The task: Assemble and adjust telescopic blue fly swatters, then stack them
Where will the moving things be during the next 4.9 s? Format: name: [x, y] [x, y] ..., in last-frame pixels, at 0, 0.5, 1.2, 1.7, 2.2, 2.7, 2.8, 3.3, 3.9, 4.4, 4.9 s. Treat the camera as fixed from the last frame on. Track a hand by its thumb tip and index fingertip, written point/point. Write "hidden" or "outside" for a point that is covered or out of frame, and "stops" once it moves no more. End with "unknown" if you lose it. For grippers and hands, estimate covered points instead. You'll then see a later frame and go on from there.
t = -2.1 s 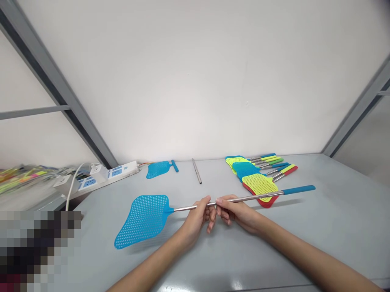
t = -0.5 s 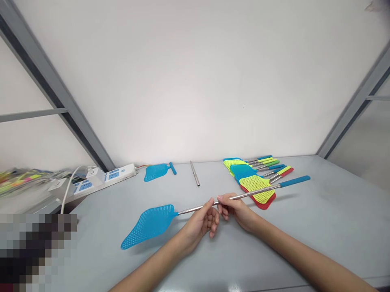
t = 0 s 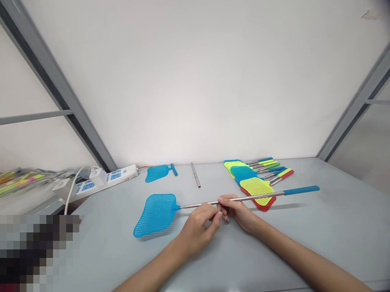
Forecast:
blue telescopic fly swatter: [217, 203] [218, 202] [221, 208] [223, 208] [227, 208] [224, 210] [224, 212] [223, 211] [217, 200] [222, 194] [231, 202]
left hand: [221, 216]/[225, 223] [213, 204]/[217, 206] [212, 217]/[208, 229] [218, 215]/[217, 230] [220, 218]/[212, 231] [213, 218]/[211, 224] [212, 218]/[212, 223] [212, 217]/[211, 221] [209, 203]/[203, 210] [208, 202]/[201, 214] [215, 213]/[211, 225]
right hand: [219, 198]/[221, 212] [222, 194]/[220, 211] [228, 191]/[234, 212] [235, 179]/[237, 185] [249, 173]/[256, 188] [246, 189]/[253, 197] [246, 191]/[253, 198] [244, 192]/[252, 198] [244, 180]/[246, 183] [259, 166]/[261, 169] [276, 161]/[279, 177]

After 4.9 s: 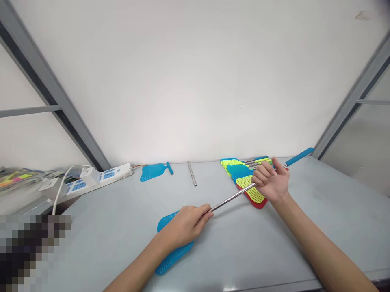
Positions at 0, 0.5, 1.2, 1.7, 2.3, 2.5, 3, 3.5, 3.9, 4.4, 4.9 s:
blue telescopic fly swatter: [227, 200] [220, 201] [220, 205] [219, 209] [219, 212] [220, 213] [219, 213] [218, 205] [220, 197] [226, 193] [228, 194]
left hand: [211, 212]/[206, 224] [208, 212]/[201, 219] [207, 215]/[202, 221] [206, 217]/[201, 223] [209, 221]/[203, 225] [209, 221]/[203, 226] [209, 221]/[204, 226] [209, 211]/[204, 218] [202, 203]/[201, 192] [184, 187]/[174, 181] [185, 187]/[177, 182]
right hand: [271, 159]/[274, 174] [254, 168]/[261, 178] [250, 174]/[257, 183] [249, 183]/[256, 189] [245, 188]/[252, 193] [245, 188]/[251, 194] [243, 189]/[250, 195] [243, 184]/[250, 190] [247, 180]/[255, 186] [253, 179]/[260, 185] [254, 180]/[261, 185]

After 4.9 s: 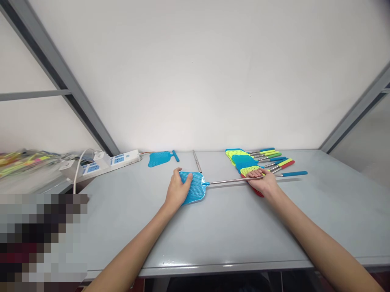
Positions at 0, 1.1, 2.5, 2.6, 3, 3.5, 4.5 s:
left hand: [191, 173]/[183, 169] [198, 180]/[190, 177] [196, 176]/[192, 173] [195, 175]/[191, 173] [196, 177]/[193, 176] [196, 177]/[193, 177] [189, 175]/[183, 171]
right hand: [258, 169]/[264, 175] [259, 164]/[265, 167] [262, 162]/[268, 165] [268, 160]/[273, 162] [268, 155]/[270, 161] [264, 160]/[269, 169] [249, 170]/[253, 176]

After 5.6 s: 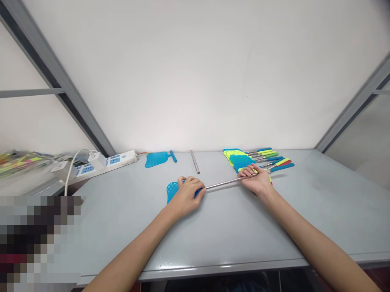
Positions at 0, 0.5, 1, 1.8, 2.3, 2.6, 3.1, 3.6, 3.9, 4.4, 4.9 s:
blue telescopic fly swatter: [224, 183] [226, 187] [227, 184] [226, 191] [224, 191] [223, 194] [222, 194] [225, 186] [224, 191] stops
left hand: [205, 189]/[205, 194] [211, 197]/[202, 207] [211, 195]/[205, 207] [218, 201]/[210, 214] [217, 199]/[211, 209] [218, 199]/[213, 207] [219, 198]/[213, 206] [214, 195]/[207, 205] [213, 198]/[207, 209] [212, 200]/[211, 207] [212, 199]/[212, 203]
right hand: [250, 165]/[255, 171] [247, 163]/[253, 167] [250, 162]/[254, 157] [234, 166]/[232, 162] [233, 168]/[235, 167] [233, 172]/[235, 171] [231, 174]/[234, 173] [244, 162]/[246, 163] [245, 165]/[250, 166] [244, 166]/[251, 167] [245, 167]/[253, 168]

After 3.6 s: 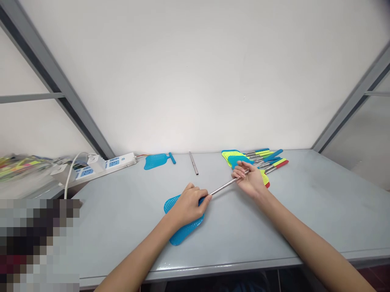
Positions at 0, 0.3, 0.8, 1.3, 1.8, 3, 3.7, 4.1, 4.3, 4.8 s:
blue telescopic fly swatter: [223, 187] [222, 192] [222, 192] [222, 193] [223, 191] [219, 195] [218, 198] [219, 198] [220, 200] [219, 195]
left hand: [212, 196]/[205, 206] [210, 199]/[205, 209] [210, 201]/[209, 207] [210, 200]/[210, 204] [211, 200]/[205, 211] [208, 202]/[202, 212] [205, 207]/[204, 212] [206, 207]/[205, 211] [208, 207]/[206, 212] [212, 200]/[205, 210]
right hand: [241, 163]/[243, 164] [242, 166]/[247, 167] [242, 167]/[248, 168] [243, 168]/[250, 169] [243, 163]/[248, 164] [244, 167]/[250, 176] [240, 177]/[247, 182] [239, 179]/[245, 184] [239, 180]/[245, 185] [238, 172]/[247, 178]

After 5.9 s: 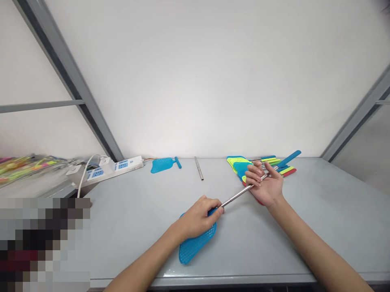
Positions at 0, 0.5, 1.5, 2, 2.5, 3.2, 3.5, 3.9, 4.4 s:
blue telescopic fly swatter: [234, 198] [230, 199] [228, 206] [225, 200] [224, 201] [225, 204] [226, 207] [222, 206] [220, 203]
left hand: [222, 209]/[222, 216] [220, 208]/[216, 216] [222, 212]/[216, 219] [222, 207]/[218, 214] [218, 208]/[214, 215] [219, 211]/[214, 220] [220, 213]/[215, 223] [219, 212]/[214, 220] [217, 207]/[210, 217]
right hand: [264, 163]/[263, 167] [256, 166]/[264, 179] [247, 183]/[253, 192] [247, 174]/[253, 181] [258, 170]/[264, 174] [264, 169]/[270, 176] [262, 171]/[270, 179] [261, 173]/[268, 182] [260, 174]/[267, 182]

